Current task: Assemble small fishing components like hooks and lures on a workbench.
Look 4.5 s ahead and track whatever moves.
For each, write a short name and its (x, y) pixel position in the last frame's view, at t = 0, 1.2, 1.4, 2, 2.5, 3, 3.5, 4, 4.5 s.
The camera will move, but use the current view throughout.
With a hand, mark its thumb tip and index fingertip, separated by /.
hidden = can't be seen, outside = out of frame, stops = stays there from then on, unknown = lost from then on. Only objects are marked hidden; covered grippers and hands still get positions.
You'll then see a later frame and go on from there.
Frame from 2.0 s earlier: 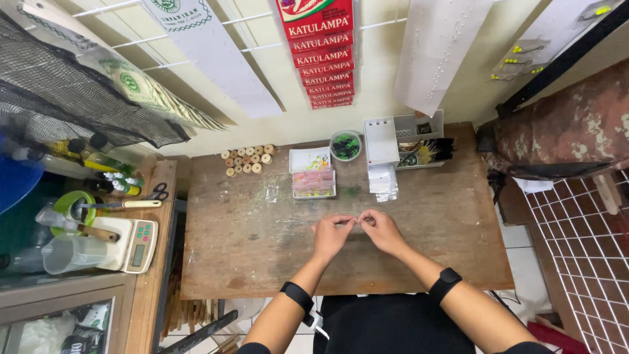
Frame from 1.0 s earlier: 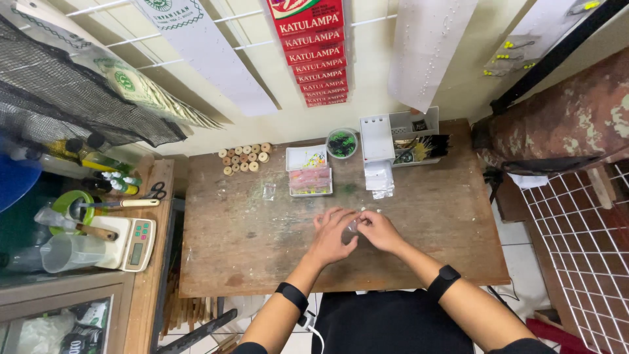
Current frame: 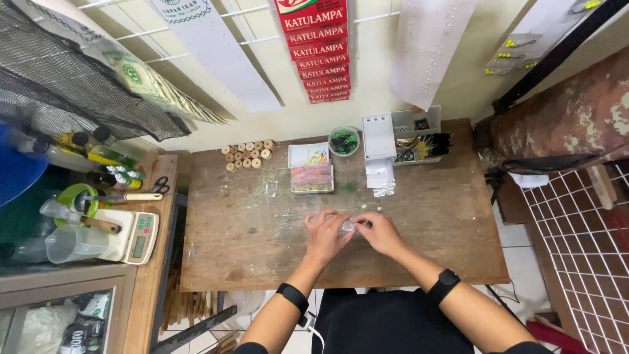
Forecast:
small clear plastic bag: (348, 225) (343, 229) (343, 229) (324, 221) (289, 194) (285, 187) stops
left hand: (352, 231)/(349, 216) (349, 238)/(346, 219) (347, 235)/(343, 220) (327, 226)/(322, 212) (296, 199)/(290, 186) (293, 190)/(288, 174) stops
right hand: (357, 225)/(355, 219) (352, 230)/(352, 226) (350, 229)/(351, 224) (332, 221)/(333, 217) (318, 182)/(318, 173) (307, 159)/(304, 156) stops

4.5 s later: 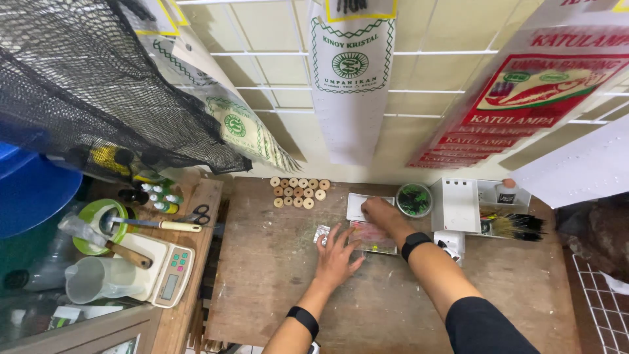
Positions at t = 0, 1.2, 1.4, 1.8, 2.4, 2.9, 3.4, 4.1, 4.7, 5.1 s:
small clear plastic bag: (355, 255) hidden hidden hidden hidden (430, 318) (442, 321) (432, 320) (434, 321) (437, 322)
small yellow bead: hidden (456, 309) (453, 310) (472, 309) (478, 308) (483, 301) (449, 314) (439, 319) (431, 323) (431, 325)
small yellow bead: hidden hidden hidden (460, 316) (460, 316) (460, 316) (461, 316) (461, 316) (453, 314) (440, 315)
left hand: (362, 261)/(359, 242) (430, 346)/(436, 326) (436, 349)/(438, 327) (431, 343)/(433, 324) (431, 340)/(433, 317) (432, 331)/(430, 315) (449, 330)/(444, 312) (438, 328)/(438, 308) (439, 333)/(438, 314) (442, 335)/(440, 314)
right hand: (367, 215)/(366, 214) (457, 310)/(458, 306) (454, 313)/(455, 308) (473, 312)/(474, 306) (479, 311)/(480, 305) (486, 307)/(487, 300) (453, 317)/(452, 310) (469, 318)/(470, 309) (463, 324)/(461, 316) (451, 327)/(447, 319)

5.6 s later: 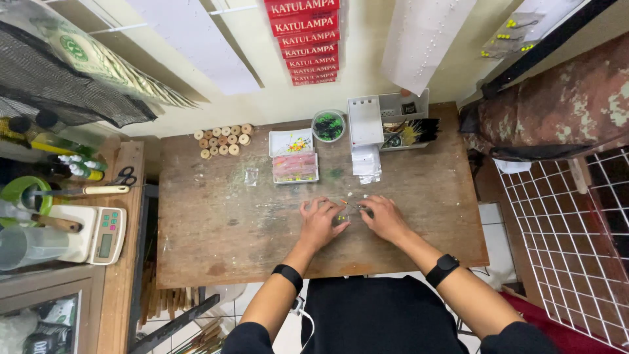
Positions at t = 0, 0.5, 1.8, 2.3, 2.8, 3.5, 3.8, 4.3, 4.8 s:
right hand: (361, 212)/(359, 202) (355, 226)/(352, 216) (347, 219)/(347, 216) (348, 216)/(349, 216) (354, 218)/(352, 200) (352, 220)/(352, 216) (349, 220)/(348, 219) (355, 212)/(350, 205) (352, 209)/(347, 201)

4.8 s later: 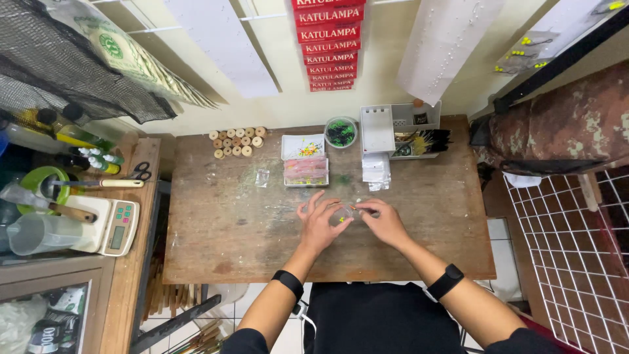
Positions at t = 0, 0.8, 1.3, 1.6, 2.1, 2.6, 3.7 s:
right hand: (362, 213)/(357, 205) (360, 216)/(356, 211) (358, 223)/(355, 214) (358, 227)/(354, 216) (355, 230)/(351, 216) (358, 228)/(355, 214) (359, 231)/(354, 223)

